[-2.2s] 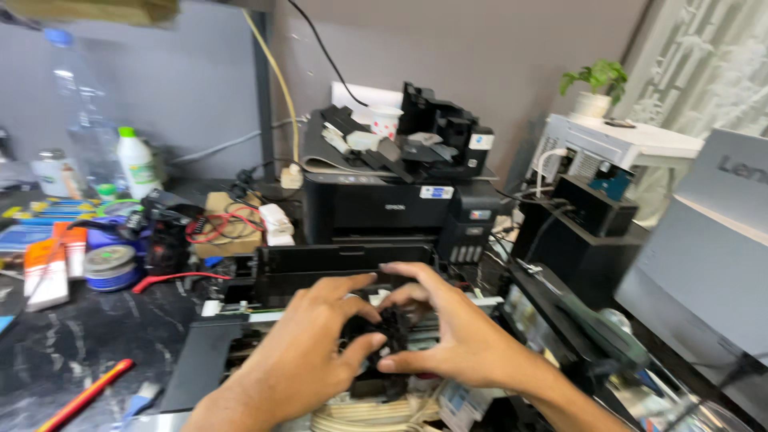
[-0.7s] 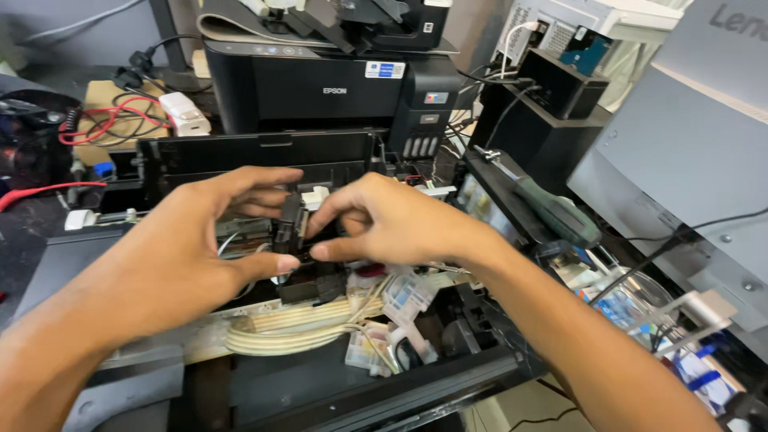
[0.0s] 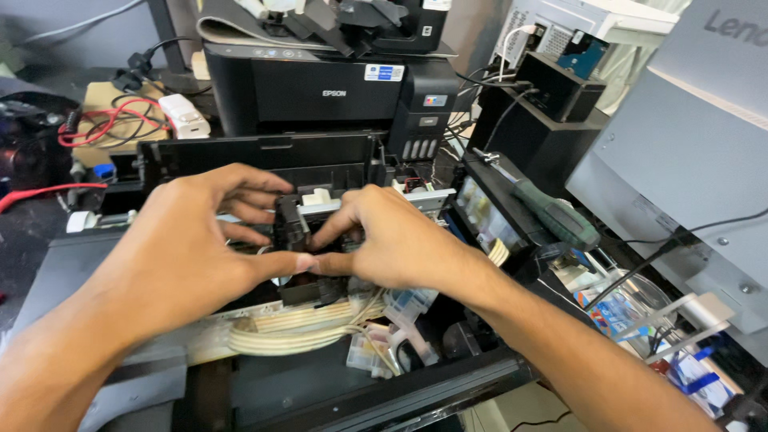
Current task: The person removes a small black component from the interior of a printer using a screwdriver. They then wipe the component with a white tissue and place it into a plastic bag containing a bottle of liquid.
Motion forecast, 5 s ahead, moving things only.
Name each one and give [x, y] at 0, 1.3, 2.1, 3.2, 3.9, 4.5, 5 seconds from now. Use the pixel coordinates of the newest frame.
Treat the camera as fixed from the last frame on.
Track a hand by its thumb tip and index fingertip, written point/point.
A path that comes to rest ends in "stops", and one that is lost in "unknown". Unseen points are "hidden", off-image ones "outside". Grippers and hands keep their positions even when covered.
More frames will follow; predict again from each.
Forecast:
black print head: [292, 228] [294, 223] [290, 225] [288, 228] [293, 209] [293, 205] [294, 177]
left hand: [312, 266]/[288, 194] [316, 256]/[285, 198] [311, 262]/[283, 195] [302, 267]/[284, 201] [312, 247]/[290, 185] [303, 245]/[288, 171] [294, 212]/[301, 133]
right hand: [305, 268]/[308, 248] [294, 261]/[297, 268] [289, 264]/[312, 265] [304, 258]/[312, 265] [309, 264]/[316, 266] [295, 263]/[314, 263] [367, 222]/[363, 227]

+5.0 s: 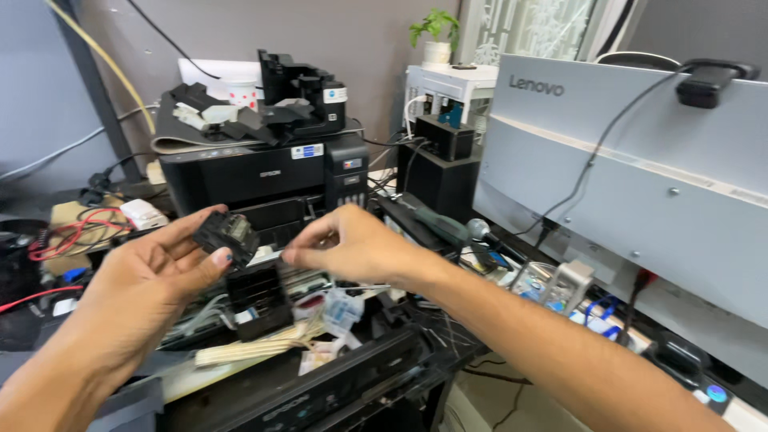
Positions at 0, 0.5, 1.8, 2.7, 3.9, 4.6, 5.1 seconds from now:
black print head: [228, 238] [354, 245] [394, 261] [314, 227] [286, 283] [277, 275] [275, 274]
left hand: [230, 258]/[231, 210] [355, 246]/[355, 251] [387, 263]/[367, 289] [324, 259]/[308, 191] [238, 255]/[284, 262] [283, 304]/[263, 252] [284, 296]/[261, 247]
right hand: [282, 256]/[285, 263] [411, 282]/[398, 275] [479, 332]/[491, 339] [364, 240]/[368, 187] [296, 283]/[298, 234] [292, 294]/[297, 237] [288, 289]/[293, 234]

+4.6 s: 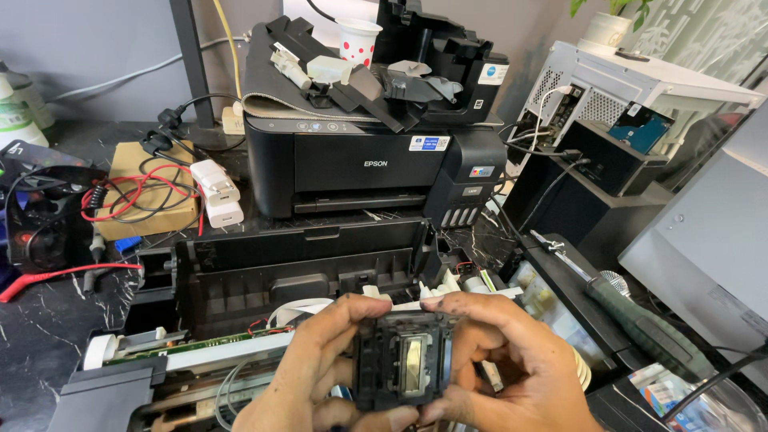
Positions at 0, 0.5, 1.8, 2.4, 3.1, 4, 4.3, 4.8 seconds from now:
black print head: [404, 361] [399, 356] [401, 355] [403, 355] [398, 347] [404, 349] stops
left hand: [411, 419]/[382, 309] [412, 403]/[377, 295] [412, 398]/[384, 294] [408, 400]/[382, 295] [398, 397]/[380, 289] [399, 391]/[387, 294] [398, 392]/[386, 300] [397, 399]/[391, 300]
right hand: [425, 404]/[443, 305] [422, 398]/[433, 293] [418, 397]/[427, 294] [420, 395]/[433, 295] [415, 396]/[427, 295] [421, 403]/[442, 297] stops

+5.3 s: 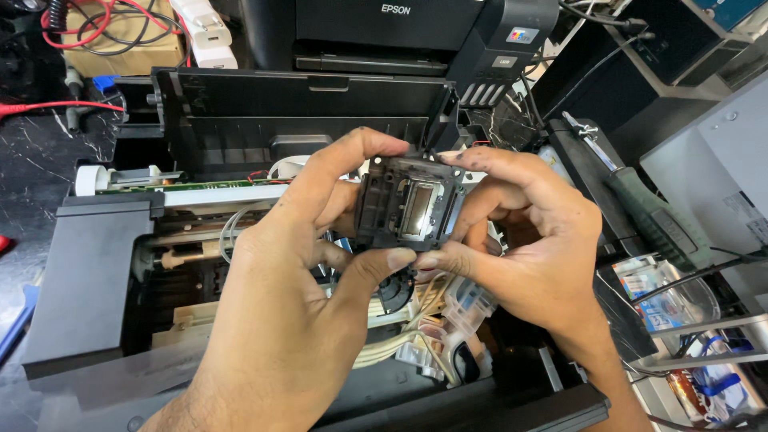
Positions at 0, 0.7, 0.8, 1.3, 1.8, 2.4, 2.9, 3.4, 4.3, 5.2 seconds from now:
black print head: [409, 205] [406, 204] [407, 204] [409, 203] [409, 203] [406, 223] [561, 312] [689, 407] [554, 411] [473, 335]
left hand: [395, 247]/[408, 153] [394, 252]/[403, 153] [394, 251]/[403, 153] [397, 251]/[404, 149] [397, 251]/[404, 149] [393, 267]/[401, 163] [527, 387]/[548, 216] outside/[682, 345] outside/[529, 319] [453, 400]/[443, 267]
right hand: [417, 254]/[459, 161] [419, 248]/[464, 161] [423, 245]/[466, 162] [426, 246]/[467, 159] [423, 256]/[466, 158] [418, 276]/[429, 160] [602, 403]/[594, 258] outside/[713, 410] outside/[560, 358] [493, 399]/[488, 274]

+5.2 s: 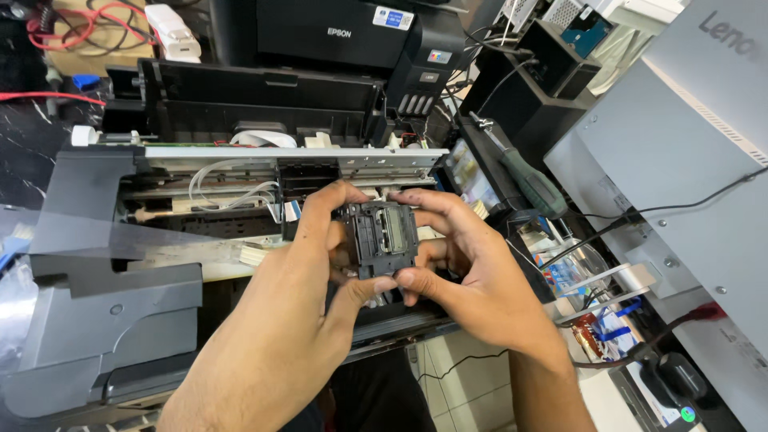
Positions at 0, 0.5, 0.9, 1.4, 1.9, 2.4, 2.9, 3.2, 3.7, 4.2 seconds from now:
black print head: [383, 238] [375, 239] [388, 234] [552, 298] [594, 328] outside outside outside outside outside
left hand: [368, 280]/[364, 196] [363, 284]/[359, 201] [369, 280]/[365, 227] unknown
right hand: [394, 274]/[395, 199] [387, 278]/[396, 203] [410, 285]/[436, 203] [569, 343]/[597, 262] [612, 378]/[639, 298] outside/[767, 421] outside outside outside outside

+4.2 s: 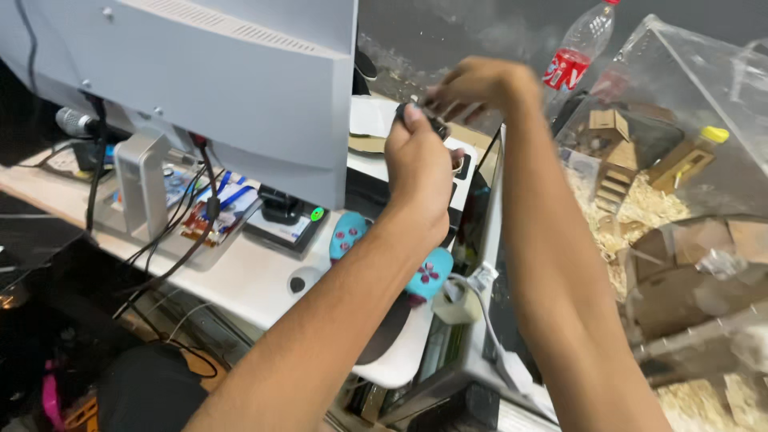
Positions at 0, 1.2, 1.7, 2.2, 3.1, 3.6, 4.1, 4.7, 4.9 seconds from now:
black print head: [421, 120] [390, 176] [334, 240] hidden hidden hidden hidden hidden hidden
white tissue: [373, 116] [405, 89] [403, 191] outside outside outside outside outside outside
left hand: [409, 113]/[438, 115] [374, 165]/[394, 168] [286, 214]/[333, 220] unknown
right hand: [433, 96]/[428, 109] [411, 58]/[422, 54] [463, 119]/[448, 81] outside outside outside outside outside outside

